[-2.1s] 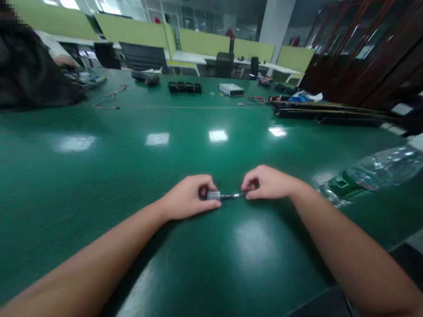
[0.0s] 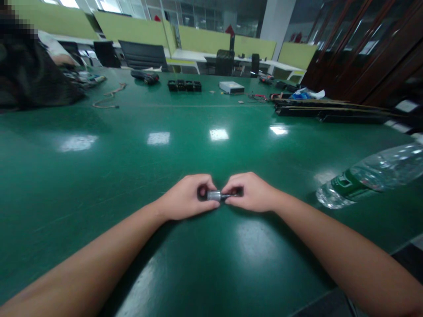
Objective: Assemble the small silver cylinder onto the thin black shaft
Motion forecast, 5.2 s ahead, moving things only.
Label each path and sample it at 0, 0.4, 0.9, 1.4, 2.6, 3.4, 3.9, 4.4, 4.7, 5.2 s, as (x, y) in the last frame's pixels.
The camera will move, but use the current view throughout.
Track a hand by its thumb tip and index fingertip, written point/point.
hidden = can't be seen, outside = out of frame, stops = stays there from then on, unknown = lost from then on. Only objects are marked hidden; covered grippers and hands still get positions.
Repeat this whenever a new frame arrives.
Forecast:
silver cylindrical body with thin black shaft: (215, 195) (215, 196) (215, 196) (215, 195) (214, 196) (210, 198) (206, 194) (207, 191) (206, 191) (206, 197)
small metal ring: (223, 196) (225, 196) (227, 197) (233, 196) (224, 196) (221, 198) (215, 194) (215, 192) (215, 192) (216, 197)
left hand: (218, 204)/(215, 196) (218, 204)/(214, 196) (218, 204)/(215, 196) (219, 204)/(215, 196) (217, 204)/(213, 196) (213, 205)/(208, 198) (207, 199)/(203, 195) (212, 198)/(204, 193) (211, 198)/(203, 193) (211, 205)/(204, 198)
right hand: (229, 201)/(223, 198) (229, 201)/(224, 199) (232, 202)/(227, 199) (238, 202)/(233, 198) (226, 206)/(222, 198) (226, 204)/(221, 198) (216, 200)/(213, 193) (219, 197)/(215, 192) (218, 199)/(214, 193) (220, 204)/(214, 198)

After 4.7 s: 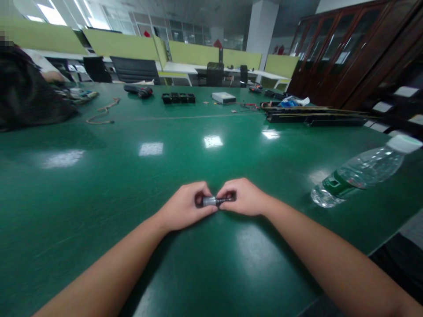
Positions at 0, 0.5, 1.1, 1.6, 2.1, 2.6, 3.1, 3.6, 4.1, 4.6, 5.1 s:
small metal ring: (218, 201) (220, 206) (222, 206) (233, 203) (238, 199) (219, 203) (220, 203) (223, 205) (228, 203) (238, 200) (219, 203)
right hand: (222, 208)/(217, 201) (224, 212)/(218, 207) (226, 213)/(221, 207) (237, 208)/(232, 204) (241, 205)/(236, 200) (221, 209)/(218, 205) (224, 210)/(219, 205) (228, 210)/(222, 206) (233, 209)/(227, 205) (241, 206)/(236, 201) (222, 208)/(218, 204)

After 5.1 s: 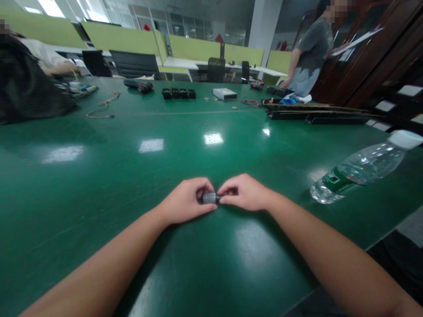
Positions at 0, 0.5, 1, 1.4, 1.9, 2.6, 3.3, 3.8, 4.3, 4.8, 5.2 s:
small metal ring: (219, 198) (220, 198) (222, 198) (225, 198) (230, 198) (240, 194) (239, 193) (238, 194) (221, 196) (224, 194) (221, 197)
left hand: (215, 206)/(212, 197) (215, 204)/(212, 199) (216, 204)/(211, 199) (216, 204)/(211, 199) (217, 205)/(211, 200) (217, 204)/(211, 200) (218, 202)/(212, 199) (218, 203)/(211, 198) (216, 202)/(211, 196) (218, 198)/(213, 196) (217, 202)/(212, 197)
right hand: (221, 202)/(218, 199) (223, 204)/(218, 199) (226, 203)/(221, 200) (229, 204)/(224, 200) (234, 205)/(229, 200) (243, 200)/(239, 194) (243, 200)/(238, 194) (242, 199)/(238, 194) (223, 205)/(217, 196) (229, 204)/(223, 193) (226, 204)/(221, 197)

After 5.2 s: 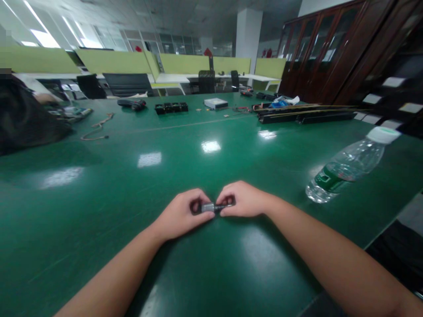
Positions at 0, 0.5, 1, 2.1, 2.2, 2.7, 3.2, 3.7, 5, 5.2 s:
small metal ring: (217, 208) (217, 208) (221, 207) (236, 202) (234, 202) (215, 210) (217, 208) (219, 207) (233, 204) (238, 202)
right hand: (222, 216)/(218, 208) (221, 212)/(216, 208) (225, 212)/(220, 210) (240, 207)/(235, 202) (238, 207)/(233, 203) (218, 214)/(214, 209) (221, 213)/(216, 208) (223, 212)/(217, 208) (237, 210)/(233, 206) (240, 207)/(238, 203)

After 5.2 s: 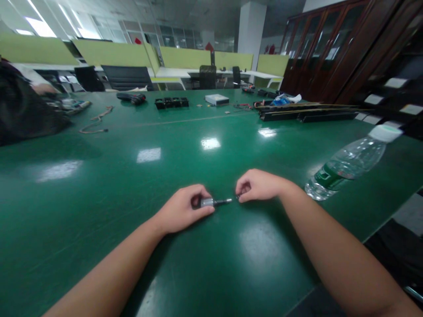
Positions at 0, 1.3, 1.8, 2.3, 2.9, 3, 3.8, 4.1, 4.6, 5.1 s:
small metal ring: (237, 197) (216, 201) (217, 203) (218, 203) (220, 203) (221, 203) (223, 202) (235, 198) (217, 199) (216, 201)
right hand: (240, 203)/(237, 199) (221, 207)/(215, 202) (221, 208)/(215, 203) (222, 207)/(217, 203) (225, 207)/(220, 204) (226, 207)/(221, 204) (226, 208)/(224, 203) (239, 204)/(235, 200) (219, 204)/(217, 200) (220, 206)/(214, 202)

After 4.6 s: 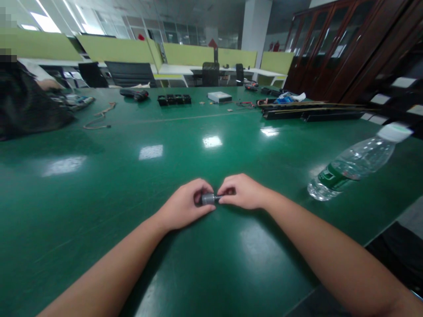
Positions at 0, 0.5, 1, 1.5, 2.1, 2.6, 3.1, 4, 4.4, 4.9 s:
small metal ring: (218, 197) (218, 199) (219, 199) (223, 199) (235, 194) (229, 197) (217, 199) (221, 199) (224, 199) (235, 196)
right hand: (221, 202)/(219, 198) (222, 204)/(216, 200) (224, 204)/(218, 200) (227, 204)/(222, 200) (239, 198)/(234, 194) (231, 203)/(226, 199) (221, 205)/(216, 200) (226, 204)/(221, 200) (229, 203)/(223, 201) (240, 201)/(235, 196)

